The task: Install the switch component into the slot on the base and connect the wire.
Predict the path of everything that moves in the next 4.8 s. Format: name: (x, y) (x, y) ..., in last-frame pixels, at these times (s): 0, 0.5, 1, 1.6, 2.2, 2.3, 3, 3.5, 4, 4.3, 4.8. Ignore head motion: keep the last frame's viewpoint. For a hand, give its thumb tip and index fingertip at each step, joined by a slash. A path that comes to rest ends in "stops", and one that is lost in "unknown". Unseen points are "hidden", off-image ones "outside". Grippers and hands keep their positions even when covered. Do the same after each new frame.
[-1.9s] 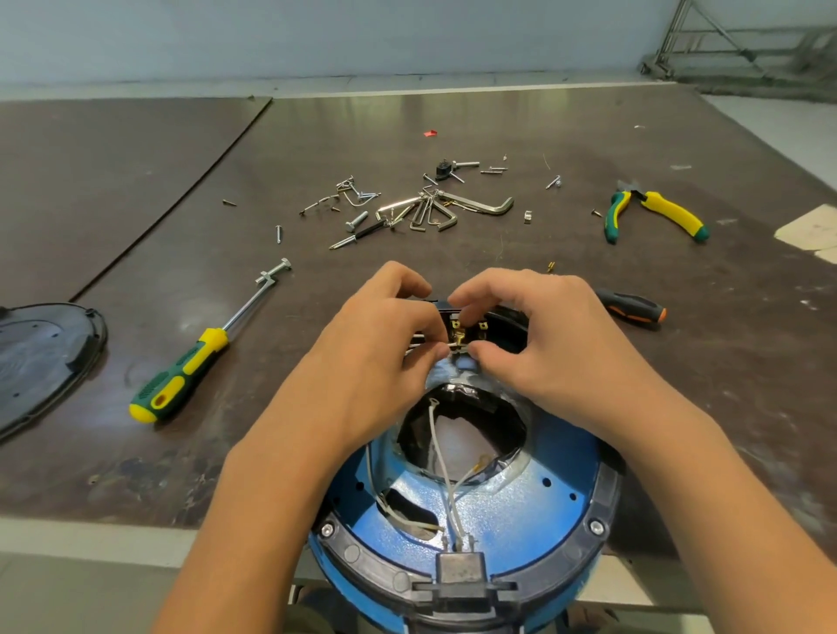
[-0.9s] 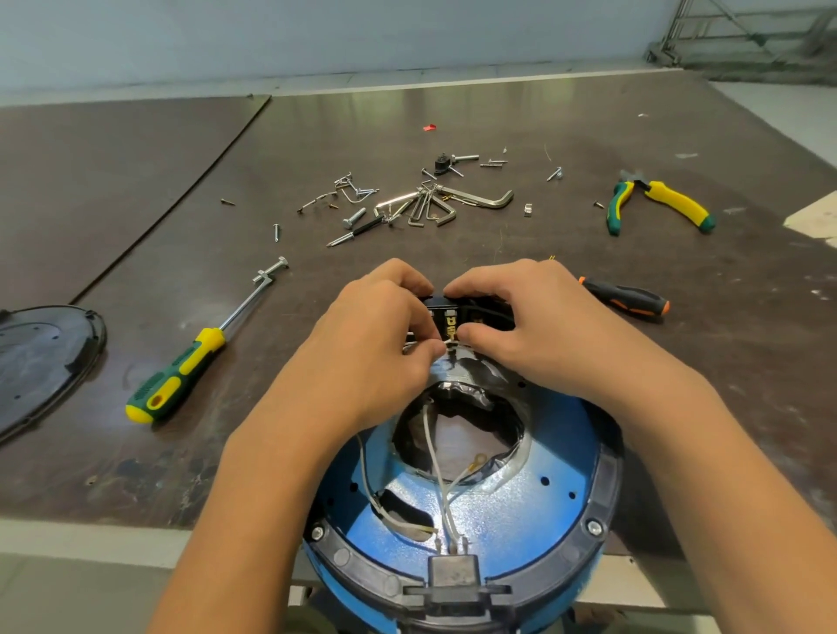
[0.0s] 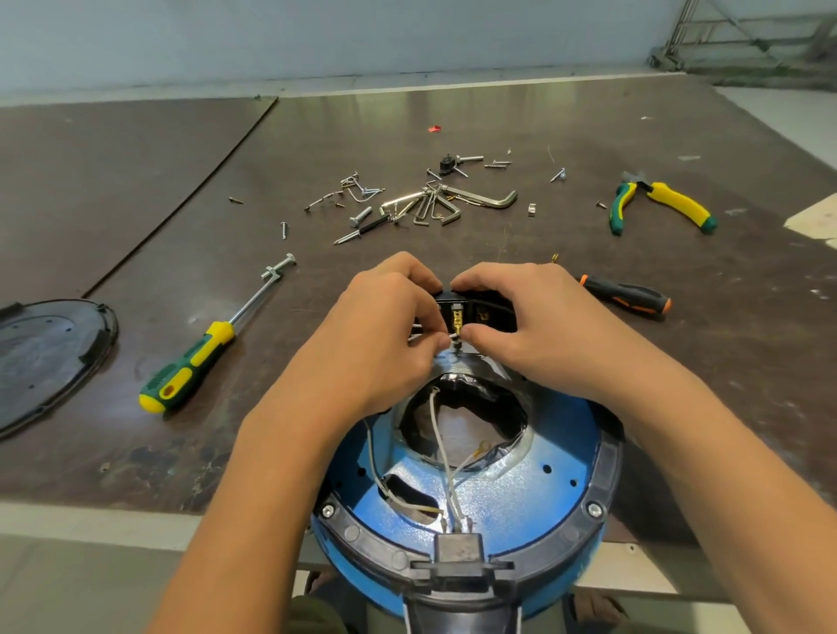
right hand: (457, 328)/(444, 280) (460, 322)/(444, 275) (458, 318)/(442, 273) (457, 317)/(445, 278) (459, 316)/(444, 282) (459, 318)/(445, 280) (461, 320)/(456, 283) (465, 320)/(464, 325) stops

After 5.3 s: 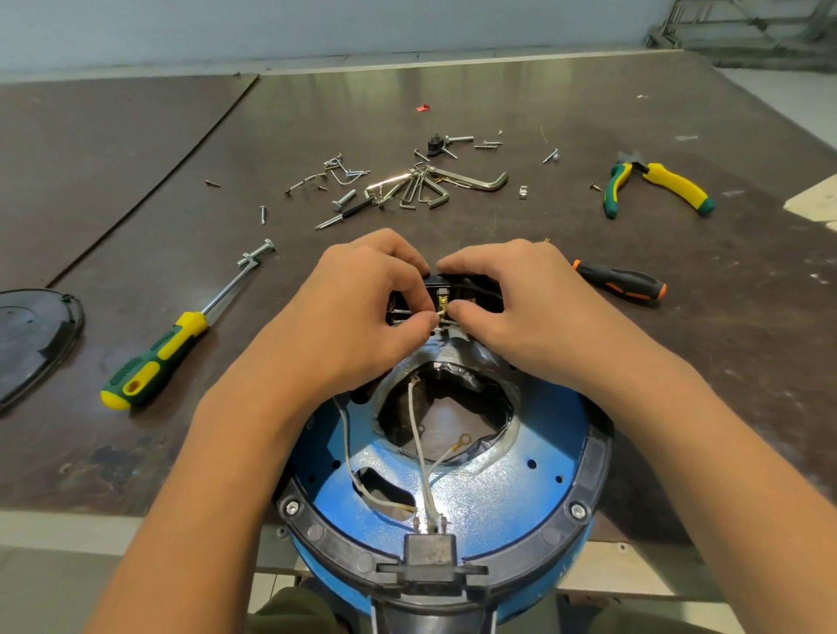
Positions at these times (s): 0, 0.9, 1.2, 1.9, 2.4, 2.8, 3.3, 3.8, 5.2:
black and orange screwdriver: (621, 280) (621, 280) (621, 280) (621, 280) (621, 280) (621, 280) (621, 280) (621, 280) (634, 231)
left hand: (439, 316)/(438, 322) (439, 311)/(433, 323) (439, 311)/(432, 322) (442, 318)/(430, 324) (437, 311)/(423, 325) (439, 311)/(430, 324) (453, 319)/(462, 264) (447, 316)/(461, 257) (455, 305)/(477, 231)
right hand: (447, 299)/(428, 269) (445, 299)/(431, 268) (445, 296)/(434, 265) (443, 297)/(434, 268) (442, 295)/(434, 263) (442, 294)/(435, 260) (534, 247)/(518, 228) (548, 273)/(524, 268) (532, 283)/(516, 264)

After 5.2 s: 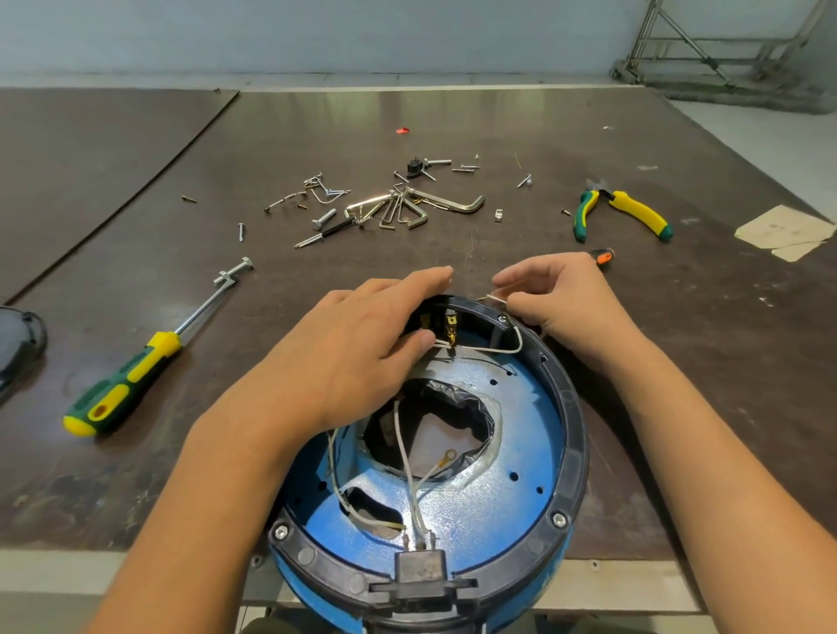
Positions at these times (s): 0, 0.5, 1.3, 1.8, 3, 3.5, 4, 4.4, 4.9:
short white wire with brass connector: (494, 298) (476, 271) (430, 299) (417, 325) (437, 332) (424, 366) (426, 366) (426, 362) (429, 368)
black and orange screwdriver: (600, 259) hidden hidden (503, 226) stops
left hand: (433, 328)/(454, 257) (426, 299)/(441, 253) (426, 309)/(435, 300) (412, 317)/(448, 307) (443, 336)/(434, 341) (452, 342)/(440, 347) (441, 342)/(426, 356) (439, 335)/(428, 346) (451, 337)/(435, 350)
right hand: (507, 305)/(492, 286) (494, 280)/(478, 237) (448, 283)/(445, 250) (442, 312)/(432, 288) (438, 343)/(420, 284) (440, 342)/(436, 325) (442, 341)/(442, 321) (451, 335)/(436, 293) (456, 336)/(433, 275)

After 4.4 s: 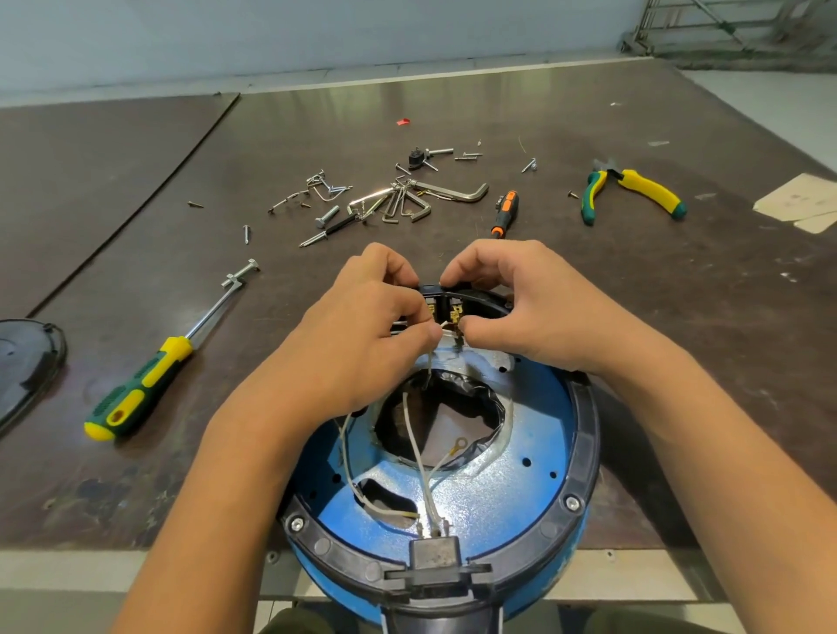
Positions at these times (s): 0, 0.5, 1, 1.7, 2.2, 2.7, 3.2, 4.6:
round blue appliance base with black rim: (438, 455) (437, 457) (438, 457) (439, 457) (438, 456) (440, 456) (442, 445) (484, 371)
short white wire with brass connector: (430, 356) (432, 361) (433, 361) (438, 359) (437, 359) (436, 356) (439, 344) (485, 285)
left hand: (442, 328)/(432, 340) (454, 330)/(439, 343) (457, 328)/(441, 341) (459, 327)/(437, 341) (459, 326)/(440, 342) (453, 323)/(436, 342) (447, 314)/(432, 327) (353, 297)/(387, 246)
right hand: (455, 327)/(438, 286) (461, 328)/(435, 267) (462, 326)/(435, 273) (462, 321)/(434, 272) (463, 319)/(436, 272) (459, 319)/(435, 272) (461, 306)/(438, 264) (522, 267)/(510, 231)

